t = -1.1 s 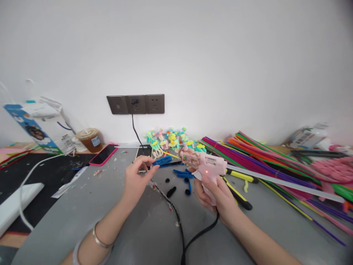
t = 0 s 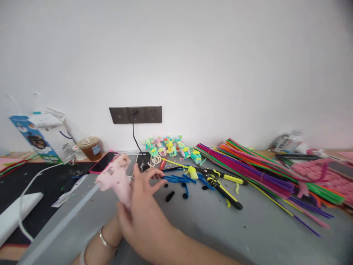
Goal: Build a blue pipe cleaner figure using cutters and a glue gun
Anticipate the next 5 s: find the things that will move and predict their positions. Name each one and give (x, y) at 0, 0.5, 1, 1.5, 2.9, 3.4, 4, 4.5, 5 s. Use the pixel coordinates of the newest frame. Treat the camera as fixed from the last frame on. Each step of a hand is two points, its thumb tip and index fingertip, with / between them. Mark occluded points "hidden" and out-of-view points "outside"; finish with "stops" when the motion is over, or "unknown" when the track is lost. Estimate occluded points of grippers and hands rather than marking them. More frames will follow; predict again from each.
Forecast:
pink hot glue gun: (117, 179) (107, 190) (110, 192) stops
folded blue pipe cleaner body: hidden (179, 191) (179, 190) (177, 187) (172, 179) (170, 175) stops
short blue pipe cleaner piece: (173, 179) (173, 179) (173, 179) hidden (187, 163) (178, 164) (187, 164) (197, 165) (198, 166)
left hand: (163, 177)/(162, 173) (174, 191)/(173, 189) (174, 190)/(171, 188) (172, 188)/(171, 186) (167, 180)/(164, 179) (163, 175)/(161, 174) stops
right hand: (118, 207)/(131, 166) (115, 198)/(111, 178) (181, 162)/(178, 163) (176, 172)/(175, 174) (189, 165)/(190, 165) (180, 166)/(184, 169) (189, 161)/(185, 158) (189, 158)/(185, 161) (188, 160)/(196, 167)

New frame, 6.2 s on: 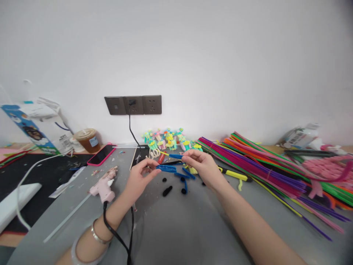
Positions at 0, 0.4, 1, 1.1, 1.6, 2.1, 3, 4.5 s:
folded blue pipe cleaner body: (167, 169) (165, 169) (165, 170) (166, 170) (166, 170) (167, 172) (167, 174) (167, 176)
short blue pipe cleaner piece: (176, 157) (167, 167) (167, 168) (168, 168) (169, 167) (169, 170) (169, 172) (169, 174)
left hand: (159, 169)/(158, 168) (159, 170)/(158, 169) (160, 171)/(158, 169) (159, 171)/(158, 169) (159, 172)/(159, 170) (160, 175)/(160, 172) (163, 176)/(160, 169) (162, 177)/(163, 174)
right hand: (181, 158)/(183, 159) (172, 166)/(174, 169) (172, 167)/(174, 169) (174, 164)/(175, 163) (169, 171)/(169, 164) (169, 173)/(168, 168) (171, 174)/(171, 171) (166, 179)/(164, 174)

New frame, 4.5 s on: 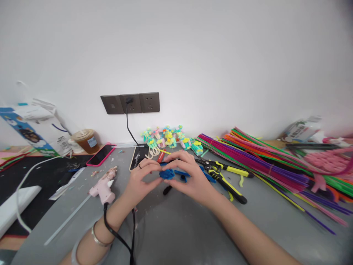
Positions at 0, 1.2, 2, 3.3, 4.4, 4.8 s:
folded blue pipe cleaner body: (167, 174) (168, 173) (165, 173) (161, 165) (163, 169) (166, 170)
short blue pipe cleaner piece: (168, 173) (169, 172) (167, 171) (162, 163) (164, 167) (167, 168)
left hand: (162, 175)/(162, 173) (163, 176)/(162, 173) (164, 176)/(165, 169) (158, 166)/(159, 163) (160, 168)/(162, 166) (164, 174)/(165, 168)
right hand: (165, 178)/(163, 173) (167, 175)/(167, 171) (165, 175)/(166, 169) (196, 142)/(200, 152) (175, 173)/(166, 163) (171, 173)/(168, 168)

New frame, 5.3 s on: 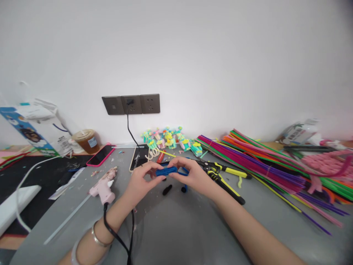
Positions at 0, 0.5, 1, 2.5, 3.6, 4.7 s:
right hand: (170, 173)/(169, 170) (172, 172)/(171, 169) (170, 166)/(171, 166) (171, 170)/(170, 166) (169, 172)/(166, 172) (199, 143)/(200, 158)

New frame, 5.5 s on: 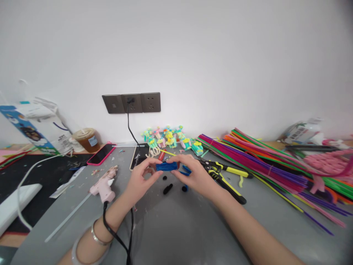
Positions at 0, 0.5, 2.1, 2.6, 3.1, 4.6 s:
pink hot glue gun: (103, 185) (103, 185) (103, 185) (102, 182) (162, 145) (185, 168)
folded blue pipe cleaner body: (167, 167) (167, 169) (163, 164) (168, 168) hidden (157, 164)
short blue pipe cleaner piece: (168, 166) (168, 167) (164, 162) (169, 167) hidden (157, 163)
right hand: (173, 170)/(168, 165) (174, 171)/(169, 168) (91, 220)/(99, 199) (104, 191)/(105, 174) (158, 158)/(160, 166) (183, 176)/(178, 182)

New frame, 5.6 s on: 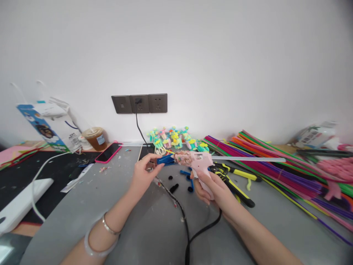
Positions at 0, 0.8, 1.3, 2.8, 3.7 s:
right hand: (198, 170)/(192, 179) (197, 174)/(189, 179) (193, 177)/(189, 184) (198, 170)/(195, 180) (196, 170)/(197, 180)

